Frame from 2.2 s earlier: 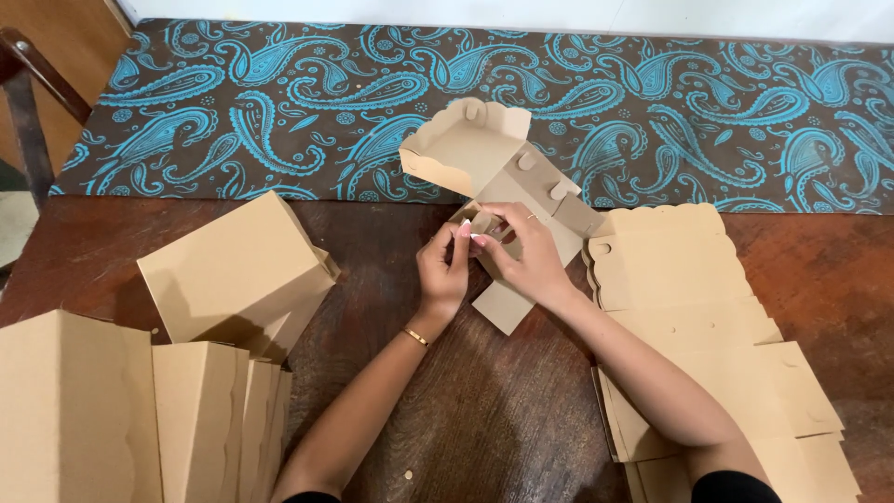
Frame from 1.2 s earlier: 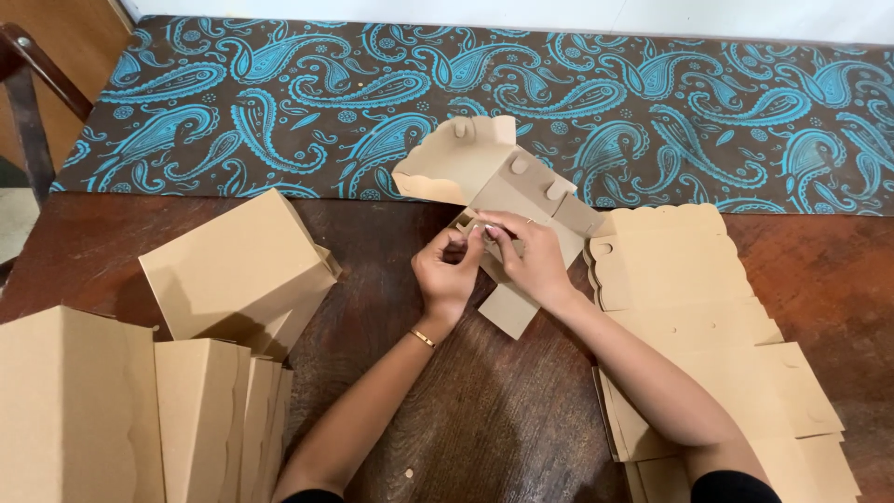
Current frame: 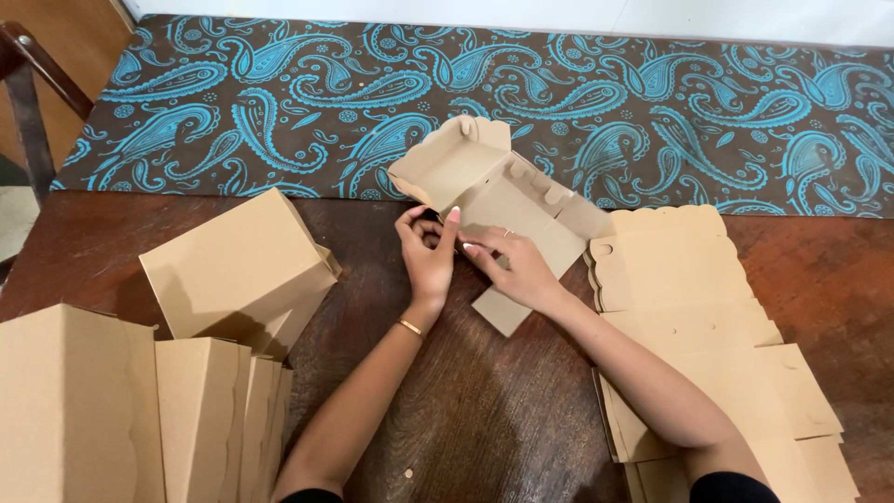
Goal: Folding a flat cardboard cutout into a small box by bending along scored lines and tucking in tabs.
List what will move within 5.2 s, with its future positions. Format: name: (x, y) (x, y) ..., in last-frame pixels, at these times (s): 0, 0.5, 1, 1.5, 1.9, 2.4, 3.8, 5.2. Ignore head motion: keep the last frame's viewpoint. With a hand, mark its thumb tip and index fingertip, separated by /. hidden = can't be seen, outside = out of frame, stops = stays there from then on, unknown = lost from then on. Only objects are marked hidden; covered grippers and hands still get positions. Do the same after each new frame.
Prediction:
kraft cardboard box with scalloped lid: (500, 210) (460, 222) (462, 205) (451, 207) (453, 208) (433, 200) (424, 194) (421, 192)
left hand: (453, 214)/(421, 210) (405, 205)/(398, 187) (470, 216)/(462, 208) (524, 289)/(509, 281) (513, 269)/(496, 277) (492, 232)/(489, 258) (484, 227)/(483, 244) (484, 230)/(474, 241)
right hand: (466, 243)/(455, 236) (511, 234)/(522, 194) (508, 226)/(518, 216) (506, 225)/(514, 225) (505, 221)/(509, 227) (503, 220)/(508, 220) (496, 235)/(499, 232) (489, 242)/(501, 242)

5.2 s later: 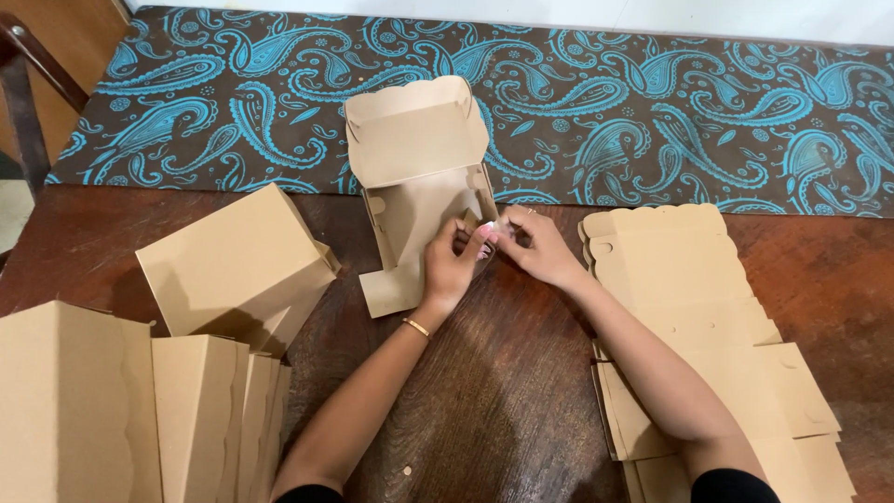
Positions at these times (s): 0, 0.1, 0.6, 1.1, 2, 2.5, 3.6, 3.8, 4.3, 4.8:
kraft cardboard box with scalloped lid: (422, 189) (422, 190) (418, 193) (419, 194) (506, 156) (488, 155) (481, 167) (484, 162) stops
left hand: (485, 227)/(474, 238) (485, 230)/(473, 236) (478, 228)/(480, 225) (486, 237)/(478, 227) (501, 260)/(514, 257) (448, 208)/(434, 201) (445, 219)/(435, 208) (447, 216)/(439, 211) (441, 213)/(445, 226) (451, 215)/(449, 229)
right hand: (490, 239)/(502, 239) (490, 242)/(502, 242) (502, 223)/(503, 222) (497, 223)/(496, 227) (546, 191)/(555, 201) (548, 189)/(554, 188) (474, 264)/(477, 256) (482, 255)/(492, 259) (488, 260)/(507, 264) (490, 243)/(493, 243)

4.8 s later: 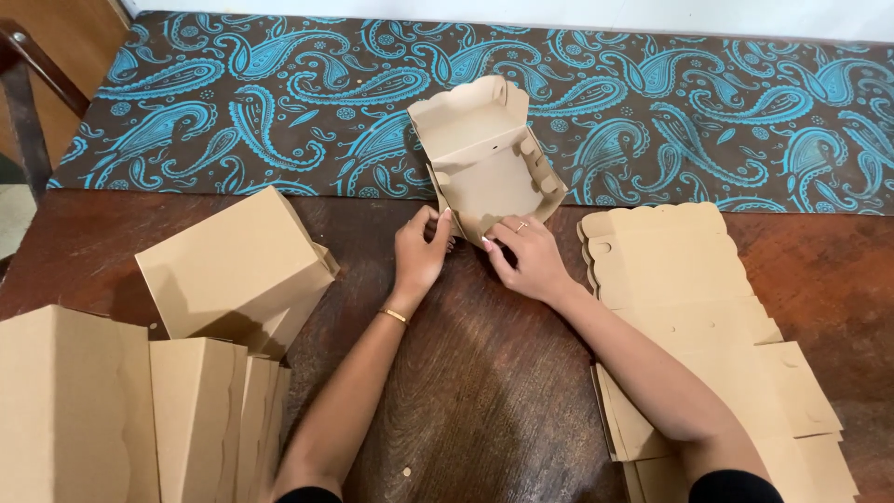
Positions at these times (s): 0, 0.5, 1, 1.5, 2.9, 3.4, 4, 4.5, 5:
kraft cardboard box with scalloped lid: (483, 162) (495, 152) (502, 152) (502, 151) (499, 150) (502, 149) (496, 154) (499, 151) (488, 152)
left hand: (449, 216)/(447, 230) (472, 227)/(466, 236) (479, 236)/(464, 242) (480, 233)/(464, 243) (475, 230)/(461, 241) (478, 232)/(464, 243) (479, 232)/(464, 246) stops
right hand: (487, 244)/(490, 243) (487, 237)/(489, 241) (487, 236)/(487, 237) (487, 233)/(484, 227) (494, 231)/(478, 219) (495, 227)/(479, 224) (492, 231)/(485, 233) (491, 232)/(486, 227) (488, 238)/(484, 224)

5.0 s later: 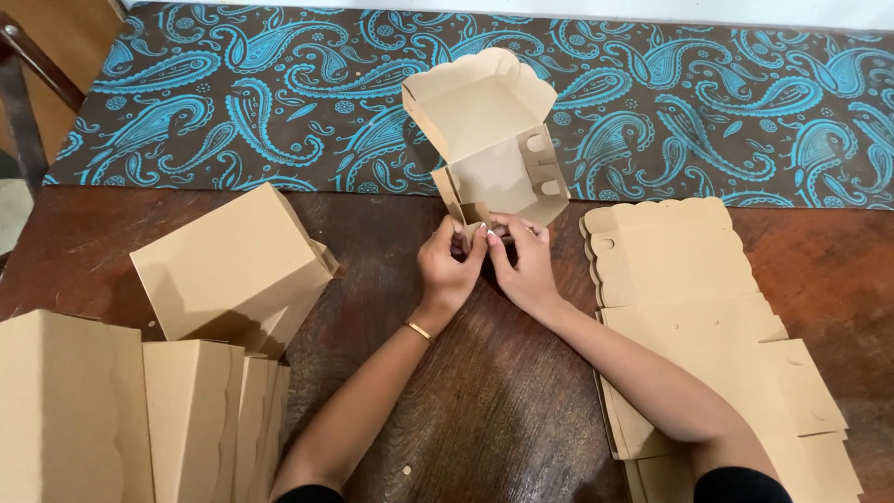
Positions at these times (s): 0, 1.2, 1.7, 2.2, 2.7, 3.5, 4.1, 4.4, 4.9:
kraft cardboard box with scalloped lid: (489, 147) (480, 150) (482, 152) (489, 175) (470, 172) (487, 215) (489, 226) stops
left hand: (480, 229)/(464, 247) (474, 227)/(458, 243) (464, 218)/(466, 234) (460, 213)/(444, 208) (429, 222)/(402, 168) (425, 200)/(423, 183) (433, 207)/(430, 184) (445, 215)/(435, 183) (426, 225)/(433, 167)
right hand: (490, 235)/(485, 220) (487, 236)/(478, 219) (486, 233)/(478, 213) (476, 246)/(472, 221) (597, 171)/(585, 163) (537, 202)/(531, 194) (525, 214)/(526, 178) (518, 215)/(522, 177) (539, 266)/(518, 179)

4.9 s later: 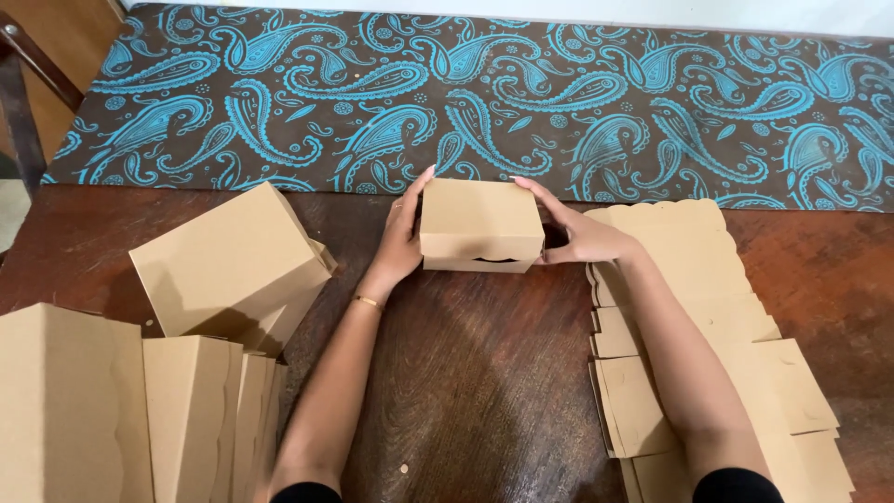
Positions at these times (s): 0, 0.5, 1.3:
kraft cardboard box with scalloped lid: (481, 224) (483, 221) (507, 221)
left hand: (424, 224)/(431, 166) (419, 212)/(429, 165) (456, 263)/(435, 178)
right hand: (536, 266)/(515, 179) (523, 243)/(521, 169) (557, 183)/(537, 171)

